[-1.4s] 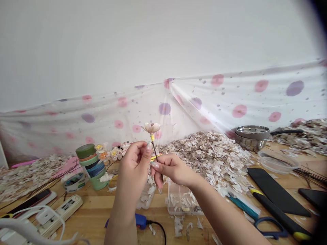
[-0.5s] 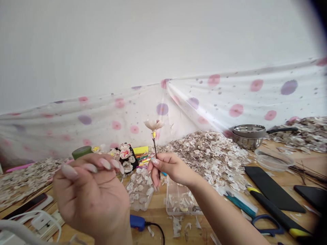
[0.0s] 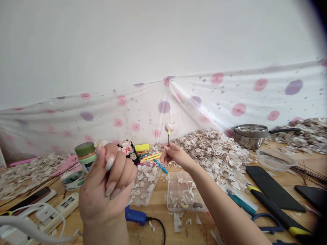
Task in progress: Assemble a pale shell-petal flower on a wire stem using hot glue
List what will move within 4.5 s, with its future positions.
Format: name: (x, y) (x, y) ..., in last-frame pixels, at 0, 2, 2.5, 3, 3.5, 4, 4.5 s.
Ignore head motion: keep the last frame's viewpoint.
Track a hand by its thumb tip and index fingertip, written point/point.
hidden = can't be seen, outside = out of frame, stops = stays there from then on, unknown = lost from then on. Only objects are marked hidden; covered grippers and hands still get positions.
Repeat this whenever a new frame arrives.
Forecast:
pale shell-petal flower on a wire stem: (169, 127) hidden (167, 156) (148, 143) (141, 152) (143, 162) (143, 155)
blue hot glue gun: (131, 214) (139, 217) (146, 198) (155, 173) (167, 138) (158, 158) (158, 160)
right hand: (163, 147)/(162, 150) (142, 232)/(139, 218) unknown

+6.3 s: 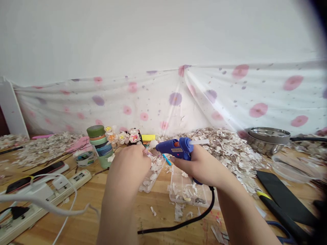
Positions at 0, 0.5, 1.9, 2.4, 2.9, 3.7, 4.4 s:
pale shell-petal flower on a wire stem: (153, 144) (153, 144) hidden (117, 134) (118, 135) (168, 140) (163, 139)
blue hot glue gun: (177, 148) (177, 148) (128, 193) (135, 198) stops
small pale shell petal: hidden hidden hidden hidden (144, 153) (175, 137) (169, 138)
right hand: (174, 161)/(170, 159) (174, 161)/(173, 162) (120, 211)/(126, 192) (141, 162)/(142, 160) (144, 151)/(146, 153) (177, 140)/(177, 141) (171, 140)/(170, 141)

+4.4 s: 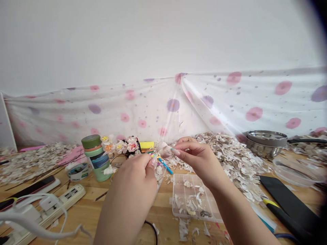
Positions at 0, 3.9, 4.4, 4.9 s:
pale shell-petal flower on a wire stem: (165, 149) (185, 183) (186, 183) (182, 152)
right hand: (173, 150)/(172, 152) (183, 188)/(182, 174) (185, 184)/(182, 177) (191, 172)/(179, 143)

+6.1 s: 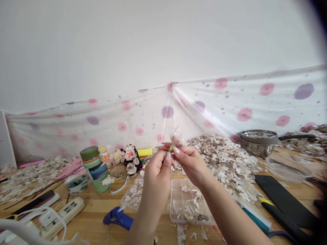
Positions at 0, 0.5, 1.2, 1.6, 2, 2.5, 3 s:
pale shell-petal flower on a wire stem: (178, 140) (180, 140) (182, 144) (185, 145) (183, 144) (184, 146) (186, 155)
left hand: (170, 152)/(172, 163) (172, 153)/(173, 167) (173, 156)/(176, 165) (176, 157)/(174, 173) (173, 156)/(172, 171) (173, 160)/(171, 175) (172, 166)/(171, 177)
right hand: (173, 150)/(172, 162) (173, 149)/(169, 156) (172, 151)/(166, 147) (175, 151)/(170, 147) (173, 155)/(167, 147) (172, 155)/(169, 151) (168, 166)/(167, 154)

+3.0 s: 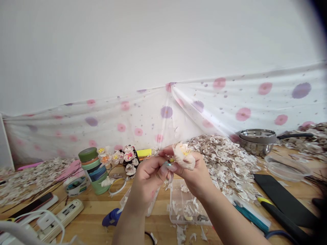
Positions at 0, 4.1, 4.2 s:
pale shell-petal flower on a wire stem: (184, 155) (171, 159) (172, 158)
left hand: (170, 167)/(170, 178) (153, 157)/(155, 157) (152, 154)/(155, 155)
right hand: (166, 167)/(165, 155) (170, 159)/(167, 171) (171, 158)/(167, 169)

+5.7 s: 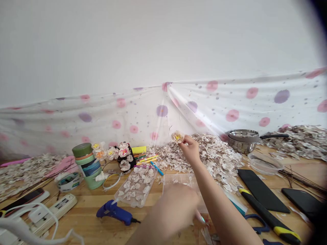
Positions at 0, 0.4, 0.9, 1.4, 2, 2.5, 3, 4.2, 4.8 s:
pale shell-petal flower on a wire stem: (177, 137) (174, 134) (147, 125) (161, 127) (158, 125) (154, 152) hidden (151, 148) (136, 125)
left hand: (204, 201)/(201, 202) (162, 150)/(161, 154) (151, 144)/(153, 152) (165, 152)/(160, 158) (164, 145)/(165, 148) (154, 145)/(157, 145) unknown
right hand: (179, 142)/(180, 146) (169, 141)/(170, 145) (163, 144)/(162, 149) (160, 161)/(159, 151) (181, 135)/(179, 141) (192, 130)/(191, 146) (167, 143)/(171, 149) (175, 132)/(164, 140) (173, 139)/(150, 140)

